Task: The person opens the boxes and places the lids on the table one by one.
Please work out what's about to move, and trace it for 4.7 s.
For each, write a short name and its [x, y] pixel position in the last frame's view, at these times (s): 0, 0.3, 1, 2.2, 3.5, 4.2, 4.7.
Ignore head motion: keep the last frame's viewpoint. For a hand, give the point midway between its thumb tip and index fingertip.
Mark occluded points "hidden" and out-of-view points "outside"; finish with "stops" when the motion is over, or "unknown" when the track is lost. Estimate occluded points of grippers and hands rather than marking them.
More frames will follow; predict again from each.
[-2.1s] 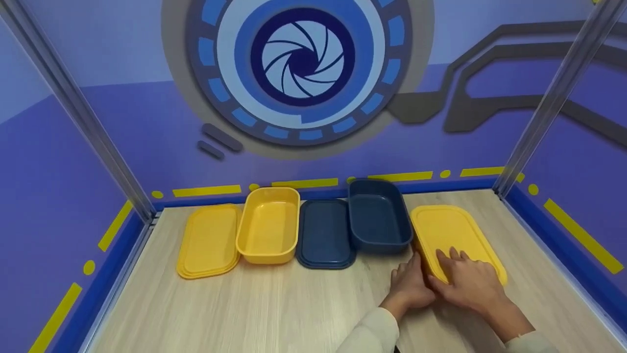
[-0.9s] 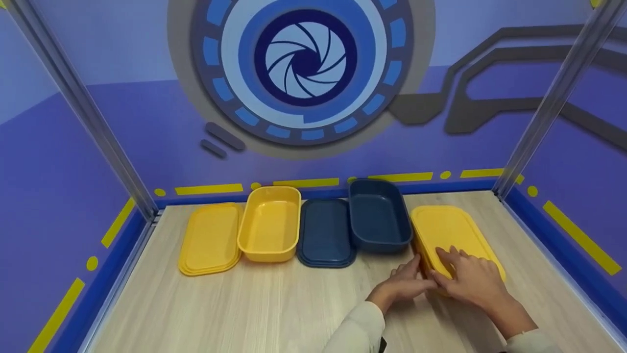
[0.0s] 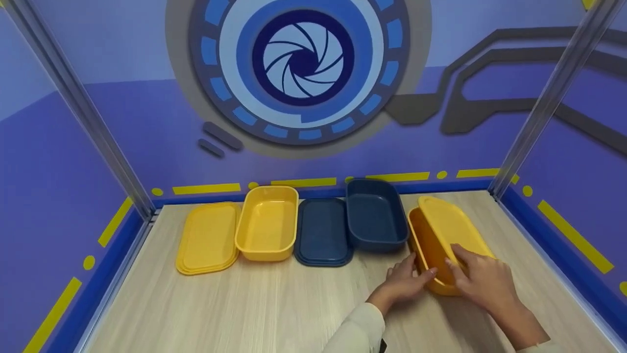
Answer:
yellow plastic lid: [457, 233] [457, 225] [484, 223] [513, 235] [518, 248] hidden hidden
right hand: [451, 257] [464, 247] [505, 231] [558, 238] [570, 257] unknown

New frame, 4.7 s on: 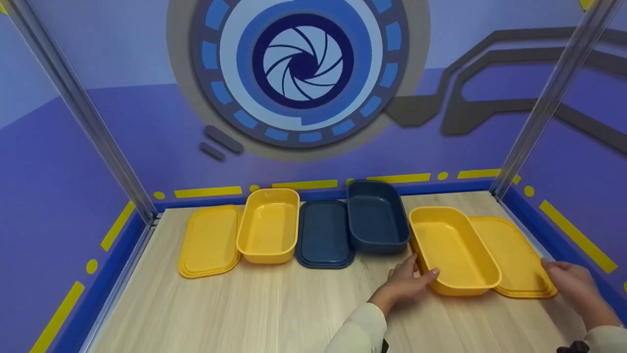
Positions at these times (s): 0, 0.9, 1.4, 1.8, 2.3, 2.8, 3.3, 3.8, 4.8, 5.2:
yellow plastic lid: hidden [514, 256] [516, 257] [517, 257] [517, 259] [514, 253] [505, 240] [494, 228] [486, 223] [489, 222]
left hand: [429, 265] [384, 245] [387, 246] [381, 258] [372, 289] [346, 295] [338, 294] [331, 297] [326, 304] [316, 297]

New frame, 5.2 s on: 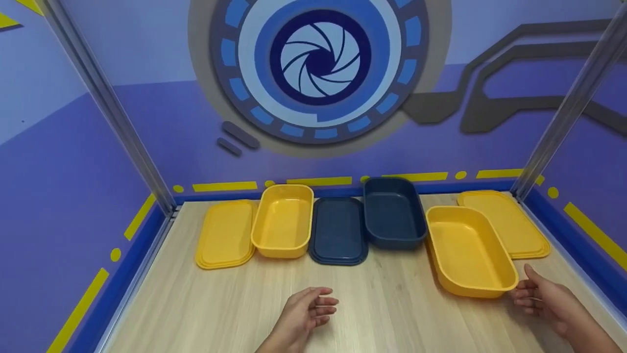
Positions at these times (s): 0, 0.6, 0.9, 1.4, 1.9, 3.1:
yellow plastic box: [470, 251] [467, 253] [467, 247] [462, 230] [455, 217] [452, 213]
left hand: [329, 293] [323, 292] [323, 292] [320, 293] [313, 288] [310, 286]
right hand: [518, 279] [498, 293] [500, 284] [492, 265] [489, 248] [462, 282]

